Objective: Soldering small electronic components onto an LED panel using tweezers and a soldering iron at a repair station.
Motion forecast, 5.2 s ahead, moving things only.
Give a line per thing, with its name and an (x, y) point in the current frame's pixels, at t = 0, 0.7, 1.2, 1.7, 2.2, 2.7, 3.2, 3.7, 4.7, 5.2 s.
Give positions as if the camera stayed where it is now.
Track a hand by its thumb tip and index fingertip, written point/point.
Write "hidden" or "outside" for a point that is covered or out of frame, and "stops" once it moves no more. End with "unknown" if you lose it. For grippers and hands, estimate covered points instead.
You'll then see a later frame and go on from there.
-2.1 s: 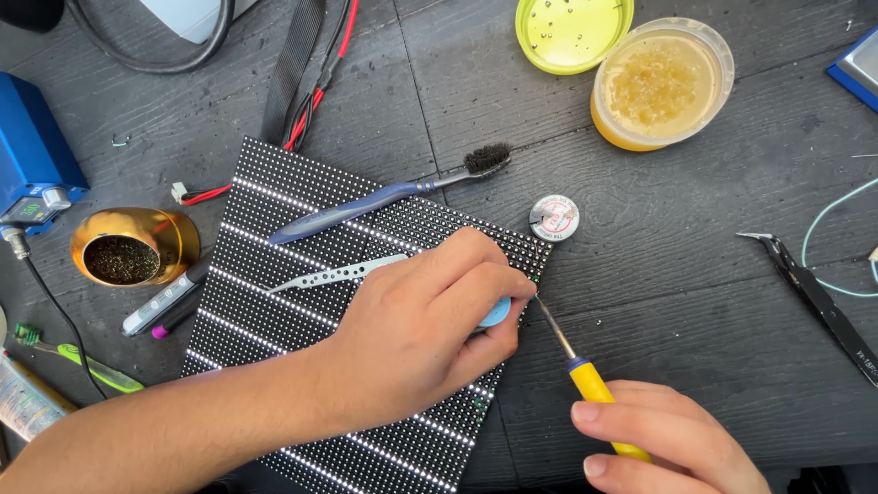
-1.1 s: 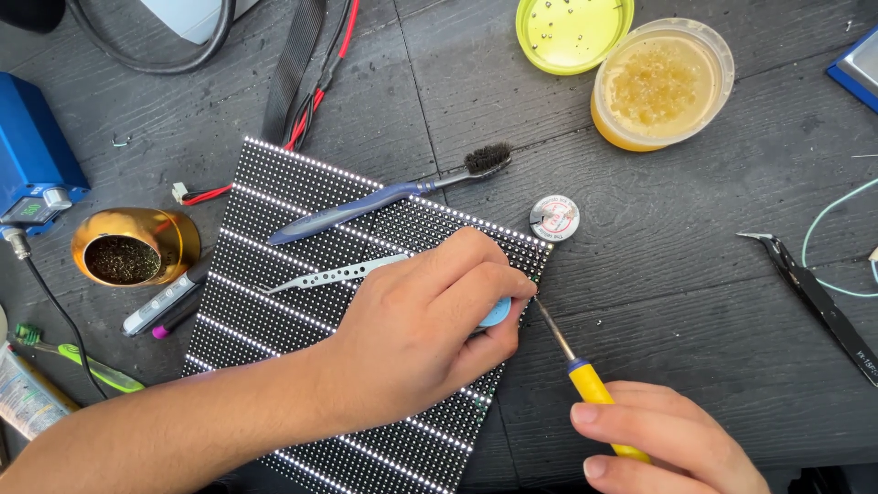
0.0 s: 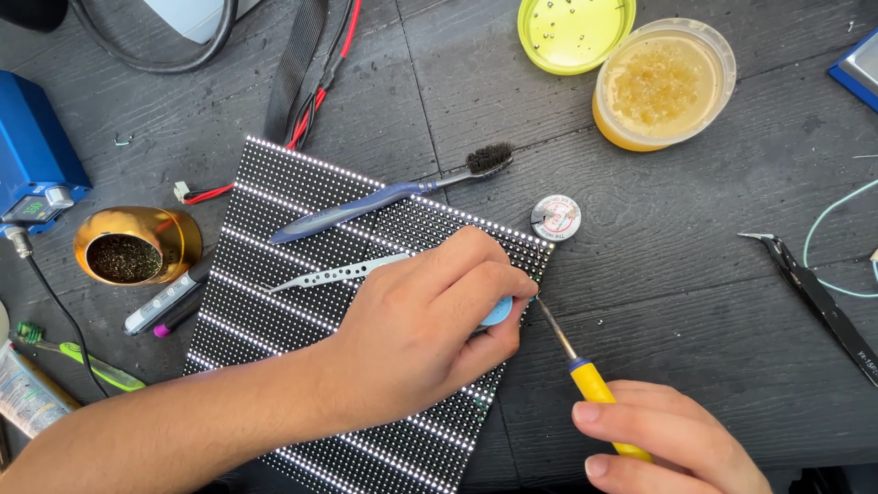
soldering iron with yellow and blue handle: (593, 387) (595, 392) (598, 398) (666, 429) outside outside outside outside hidden (753, 481)
light blue spool of solder wire: (495, 309) (498, 310) (497, 311) (475, 294) (379, 89) (385, 111) stops
silver perforated tweezers: (340, 273) (340, 273) (340, 273) (340, 273) (340, 273) (340, 273) (340, 273) (340, 273) (340, 273) (384, 306)
left hand: (517, 301)/(525, 292) (517, 304)/(525, 294) (522, 303)/(525, 295) (513, 325)/(504, 301) (376, 158)/(367, 99) (15, 260)/(15, 250) (9, 300)/(46, 293) (24, 281)/(41, 317) (252, 384)/(248, 384) (368, 354)/(367, 338)
right hand: (602, 484)/(586, 458) (602, 490)/(592, 464) (606, 493)/(597, 468) outside outside outside outside outside unknown

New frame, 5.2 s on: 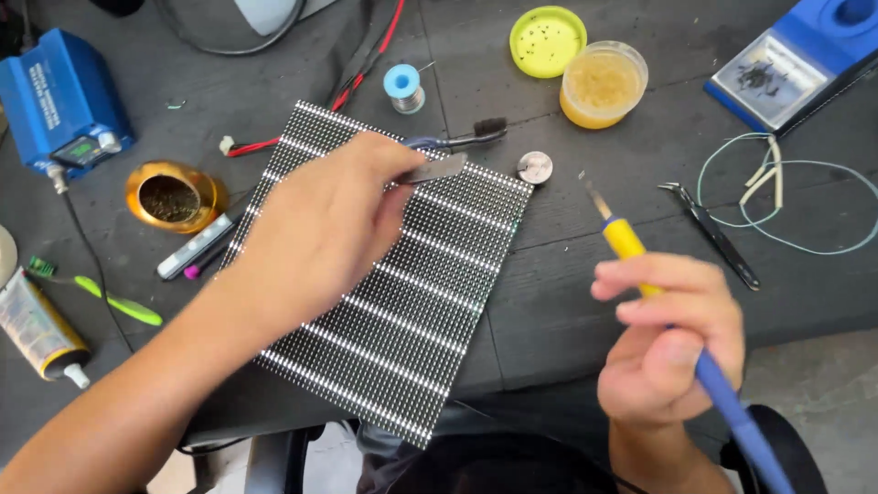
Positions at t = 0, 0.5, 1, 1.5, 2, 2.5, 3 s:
soldering iron with yellow and blue handle: (627, 247) (587, 259) (572, 315) (560, 311) (557, 308) (555, 316) (554, 318)
silver perforated tweezers: (409, 176) (457, 174) (460, 195) stops
left hand: (403, 187)/(411, 156) (475, 165)/(490, 163) (484, 173)/(489, 165) (495, 172)/(501, 163) stops
right hand: (684, 329)/(632, 316) (588, 332)/(581, 335) (572, 368)/(560, 357) (580, 364)/(551, 349) (584, 365)/(550, 343) (573, 370)/(548, 345) (572, 374)/(547, 349)

